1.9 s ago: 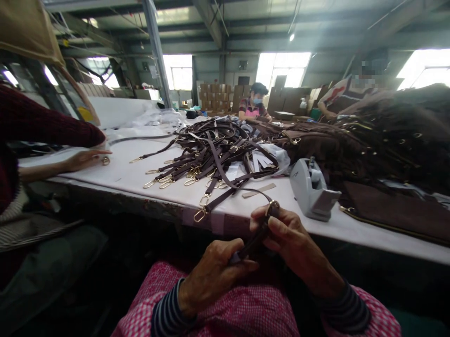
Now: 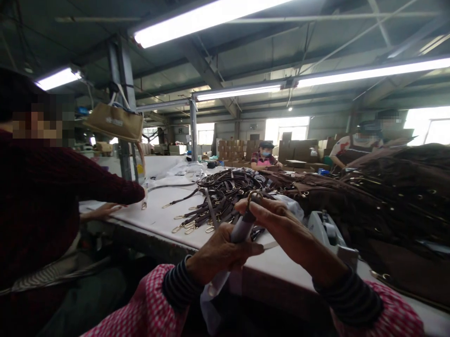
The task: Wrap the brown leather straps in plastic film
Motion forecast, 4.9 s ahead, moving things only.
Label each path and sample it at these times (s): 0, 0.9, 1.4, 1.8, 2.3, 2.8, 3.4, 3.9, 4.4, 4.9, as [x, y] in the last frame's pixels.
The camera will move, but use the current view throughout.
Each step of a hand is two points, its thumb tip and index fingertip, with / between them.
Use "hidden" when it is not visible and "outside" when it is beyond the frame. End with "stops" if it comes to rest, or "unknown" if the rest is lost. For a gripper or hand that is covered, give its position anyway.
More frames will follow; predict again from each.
brown leather strap with gold clasps: [250, 206] [240, 217] [245, 210] [250, 220] [250, 231] [253, 217] [257, 229] [256, 229] [263, 256] [248, 245]
clear plastic film sleeve: [224, 267] [223, 287] [227, 269] [239, 290] [251, 310] [241, 265] [237, 278] [232, 273] [240, 313] [230, 286]
left hand: [264, 248]/[244, 259] [241, 282]/[231, 279] [257, 245]/[239, 258] [259, 253]/[242, 261] [250, 270]/[244, 283] [267, 246]/[247, 259] [254, 241]/[256, 249] [246, 227]/[249, 252] [256, 246]/[259, 274] [237, 236]/[236, 263]
right hand: [250, 202]/[237, 209] [235, 205]/[235, 211] [238, 205]/[240, 212] [246, 215]/[246, 221] [245, 225]/[244, 229] [241, 222]/[244, 233] [269, 195]/[257, 201] [263, 201]/[251, 206] [278, 198]/[257, 195] [266, 200]/[240, 196]

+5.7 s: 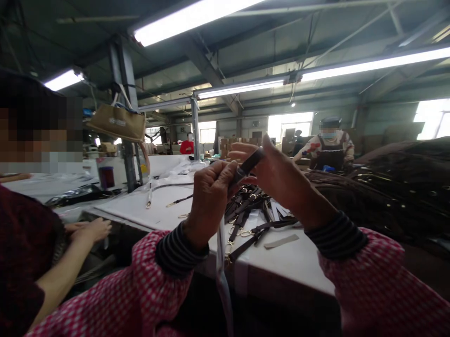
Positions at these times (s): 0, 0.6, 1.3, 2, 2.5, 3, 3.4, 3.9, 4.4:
brown leather strap with gold clasps: [240, 173] [239, 178] [231, 173] [226, 193] [222, 215] [245, 217] [247, 221] [262, 221] [264, 227]
clear plastic film sleeve: [222, 262] [220, 256] [226, 229] [220, 229] [221, 225] [245, 231] [247, 230] [263, 234] [265, 239]
left hand: [244, 162]/[241, 179] [240, 166]/[239, 183] [246, 147]/[250, 158] [237, 168]/[237, 182] [239, 109]/[239, 124] [258, 130]/[263, 141] [261, 118]/[264, 126] [280, 131]/[280, 134] [288, 136]/[285, 141]
right hand: [259, 131]/[231, 144] [265, 121]/[245, 128] [255, 121]/[244, 123] [287, 88]/[263, 98] [254, 82]/[257, 112] [265, 92]/[280, 104] [256, 111]/[266, 122] [264, 121]/[272, 132] [278, 111]/[282, 117]

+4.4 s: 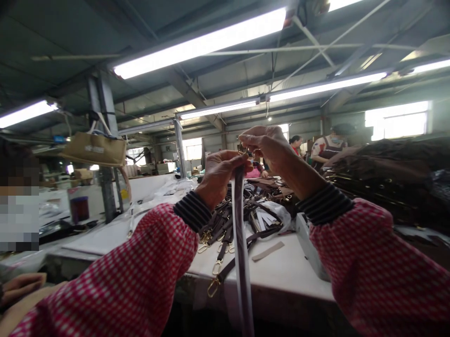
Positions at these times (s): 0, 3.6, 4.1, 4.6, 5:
brown leather strap with gold clasps: [240, 239] [241, 330] [217, 290] outside [229, 299]
clear plastic film sleeve: [241, 251] [241, 328] [217, 285] outside [229, 295]
right hand: [241, 137]/[244, 141] [260, 311]/[259, 322] [230, 320]/[220, 328] unknown

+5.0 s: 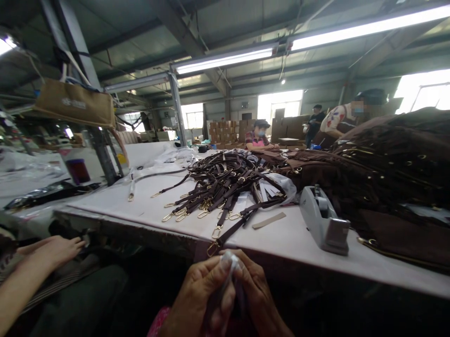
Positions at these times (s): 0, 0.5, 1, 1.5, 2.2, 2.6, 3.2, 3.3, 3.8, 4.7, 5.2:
brown leather strap with gold clasps: [229, 267] [222, 245] [229, 280] [216, 248] [233, 232] [234, 260] [257, 225] [262, 230] [263, 237] [250, 234] [252, 230]
clear plastic film sleeve: [229, 263] [222, 242] [229, 278] [216, 246] [233, 229] [234, 257] [257, 225] [262, 230] [263, 237] [250, 236] [252, 230]
left hand: [231, 256]/[236, 280] [234, 254]/[230, 265] unknown

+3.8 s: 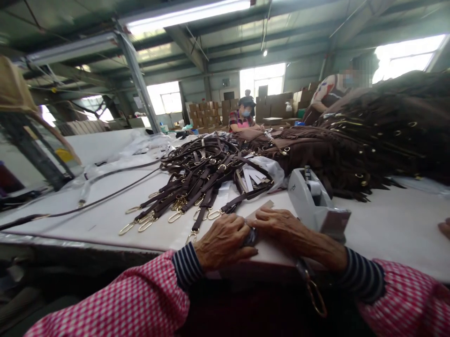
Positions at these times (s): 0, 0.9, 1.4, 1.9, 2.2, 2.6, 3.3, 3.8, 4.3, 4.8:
brown leather strap with gold clasps: [248, 238] [233, 237] [235, 231] [230, 221] [228, 221] [232, 220] [183, 261] [198, 246] [200, 247] [215, 227]
clear plastic film sleeve: [249, 238] [233, 239] [235, 231] [230, 219] [228, 219] [234, 221] [181, 257] [196, 242] [201, 242] [215, 224]
small paper strip: [263, 208] [263, 208] [263, 208] [263, 208] [263, 208] [263, 208] [246, 229] [231, 233] [220, 243] [228, 239]
left hand: [257, 254]/[246, 237] [223, 254]/[232, 245] [238, 239]/[240, 233] [240, 236]/[236, 231] [235, 232]/[232, 233] [233, 222]/[230, 225] [171, 250]/[180, 240] [184, 238]/[193, 229] [203, 242]/[206, 242] [220, 231]/[221, 239]
right hand: [260, 225]/[253, 233] [258, 229]/[236, 227] [245, 228]/[237, 229] [241, 228]/[237, 227] [241, 225]/[238, 226] [253, 204]/[248, 204] [261, 231]/[259, 227] [243, 234]/[252, 241] [217, 242]/[240, 251] [229, 249]/[237, 256]

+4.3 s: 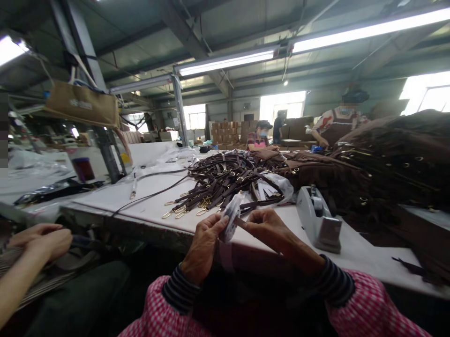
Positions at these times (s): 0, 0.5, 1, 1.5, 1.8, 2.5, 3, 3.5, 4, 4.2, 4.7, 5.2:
brown leather strap with gold clasps: [229, 221] [237, 214] [247, 210] [261, 213] [256, 220] [254, 219] [246, 224] [242, 259] [225, 268] [228, 263] [229, 271] [244, 258]
clear plastic film sleeve: [230, 218] [238, 212] [248, 208] [263, 212] [256, 219] [254, 219] [246, 224] [250, 262] [225, 268] [228, 263] [229, 271] [248, 258]
small paper strip: [241, 223] [246, 223] [257, 221] [257, 205] [259, 222] [254, 214] hidden hidden hidden hidden hidden [245, 261]
left hand: [232, 216]/[232, 221] [241, 215]/[241, 223] [252, 206]/[248, 216] [262, 216]/[258, 218] [260, 227]/[259, 232] [255, 228]/[254, 206] [252, 230]/[248, 231] [241, 263]/[241, 262] [236, 272]/[236, 282] [238, 265]/[233, 274] [233, 252]/[229, 262] [245, 260]/[243, 264]
right hand: [238, 223]/[253, 233] [246, 230]/[250, 238] [268, 224]/[262, 213] [275, 227]/[261, 227] [267, 230]/[263, 237] [259, 224]/[259, 225] [252, 226]/[252, 229] [240, 251]/[241, 257] [236, 261]/[238, 266] [239, 260]/[239, 265] [247, 272]/[235, 254] [313, 231]/[305, 215]

